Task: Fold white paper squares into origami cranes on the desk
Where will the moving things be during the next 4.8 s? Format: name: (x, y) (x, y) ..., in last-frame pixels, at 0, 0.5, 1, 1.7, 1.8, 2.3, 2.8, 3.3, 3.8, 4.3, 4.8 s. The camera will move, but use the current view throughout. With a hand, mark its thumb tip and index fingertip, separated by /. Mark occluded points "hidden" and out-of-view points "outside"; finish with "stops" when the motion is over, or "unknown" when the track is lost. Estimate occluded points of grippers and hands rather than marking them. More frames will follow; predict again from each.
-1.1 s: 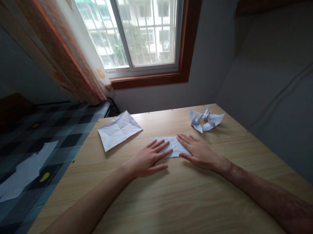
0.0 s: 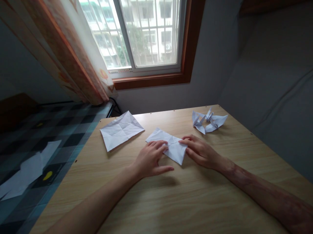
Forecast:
white origami paper: (168, 146) (174, 149) (173, 148) (171, 147) (172, 144) (165, 141) (162, 141) (159, 138) (168, 144) (172, 146) (172, 146)
left hand: (174, 171)/(170, 151) (174, 175)/(177, 160) (172, 165)/(174, 151) (167, 154)/(167, 148) (164, 151)/(166, 148) (162, 140)/(159, 137) (156, 140)/(155, 140) (154, 138)/(153, 139) (162, 147)/(160, 144) (170, 171)/(173, 149) (166, 168)/(172, 156)
right hand: (188, 150)/(179, 143) (188, 146)/(186, 131) (188, 144)/(185, 134) (192, 145)/(185, 140) (191, 143)/(187, 138) (186, 147)/(187, 131) (185, 152)/(180, 137) (184, 154)/(178, 138) (185, 155)/(176, 144) (184, 165)/(175, 146) (185, 168)/(175, 148)

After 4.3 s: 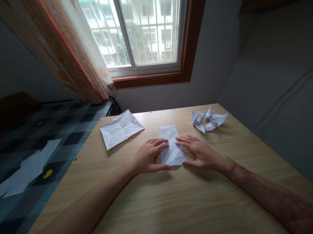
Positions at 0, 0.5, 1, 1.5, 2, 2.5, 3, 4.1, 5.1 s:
white origami paper: (171, 145) (171, 145) (173, 142) (171, 142) (171, 142) (170, 141) (171, 141) (171, 138) (174, 153)
left hand: (169, 170)/(172, 147) (165, 166)/(172, 155) (169, 162)/(172, 153) (165, 149)/(164, 147) (165, 148)/(165, 141) (171, 169)/(177, 146) (170, 174)/(180, 151) (162, 144)/(159, 135) (168, 155)/(168, 154)
right hand: (183, 163)/(175, 144) (185, 166)/(175, 147) (185, 150)/(180, 152) (184, 148)/(181, 134) (183, 149)/(176, 143) (179, 160)/(172, 142) (179, 155)/(175, 137) (182, 149)/(181, 131) (187, 148)/(178, 150)

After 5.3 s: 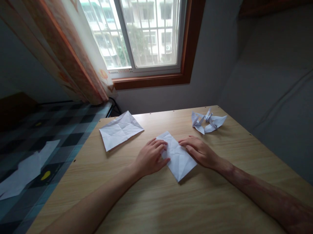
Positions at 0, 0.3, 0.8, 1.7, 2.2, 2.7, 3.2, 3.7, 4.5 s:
white origami paper: (175, 155) (173, 155) (174, 151) (170, 152) (171, 152) (170, 153) (172, 144) (172, 141) (175, 147)
left hand: (169, 159)/(167, 153) (168, 156)/(162, 151) (165, 152)/(164, 142) (166, 155)/(172, 144) (166, 155)/(168, 142) (166, 163)/(173, 162) (171, 164)/(169, 155) (164, 155)/(166, 154) (160, 147)/(159, 146)
right hand: (185, 148)/(179, 147) (181, 158)/(180, 143) (186, 145)/(184, 143) (178, 178)/(169, 153) (178, 166)/(171, 146) (185, 159)/(174, 153) (183, 156)/(177, 152) (182, 157)/(173, 151) (185, 143)/(187, 130)

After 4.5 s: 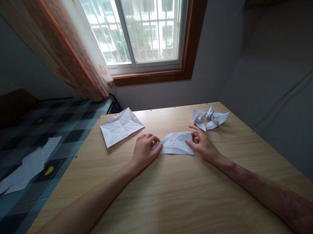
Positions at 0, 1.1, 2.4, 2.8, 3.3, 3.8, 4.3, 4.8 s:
white origami paper: (176, 144) (170, 143) (173, 140) (167, 138) (168, 140) (168, 142) (168, 141) (168, 140)
left hand: (161, 143)/(160, 143) (163, 150)/(171, 138) (165, 142)/(168, 137) (162, 132)/(166, 129) (158, 140)/(165, 136) (165, 142)/(167, 139) (168, 147)/(168, 131) (164, 141)/(164, 130)
right hand: (186, 140)/(188, 127) (179, 151)/(168, 139) (177, 143)/(175, 134) (166, 137)/(170, 134) (178, 136)/(167, 132) (171, 152)/(166, 132) (170, 144)/(168, 130) (173, 138)/(171, 130)

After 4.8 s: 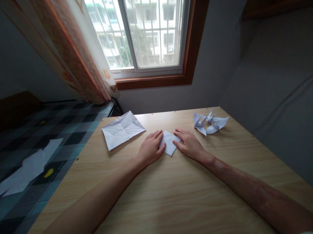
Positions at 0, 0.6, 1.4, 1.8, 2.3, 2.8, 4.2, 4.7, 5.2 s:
left hand: (165, 144)/(165, 134) (167, 144)/(166, 140) (164, 142)/(163, 136) (164, 142)/(164, 136) (164, 142)/(165, 137) (165, 143)/(165, 137) (167, 145)/(163, 134) (167, 146)/(165, 142) (168, 145)/(167, 140)
right hand: (174, 141)/(172, 134) (175, 142)/(173, 136) (180, 145)/(171, 142) (179, 145)/(172, 143) (179, 145)/(172, 142) (181, 143)/(173, 139) (176, 142)/(175, 137) (178, 138)/(178, 138) (175, 140)/(175, 136)

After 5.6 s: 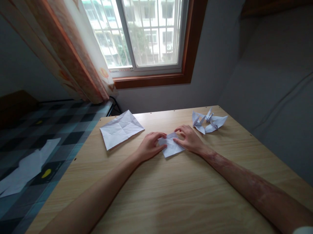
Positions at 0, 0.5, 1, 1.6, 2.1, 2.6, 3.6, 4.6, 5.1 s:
left hand: (166, 145)/(167, 139) (166, 144)/(165, 140) (163, 140)/(166, 139) (162, 139)/(165, 135) (162, 139)/(165, 137) (166, 142)/(159, 139) (165, 144)/(171, 138) (171, 157)/(172, 148) (167, 149)/(169, 147)
right hand: (174, 139)/(174, 133) (175, 140)/(171, 133) (173, 144)/(166, 135) (171, 153)/(162, 140) (172, 145)/(167, 144) (173, 143)/(171, 139) (175, 139)/(170, 135) (178, 138)/(172, 134) (175, 135)/(172, 137)

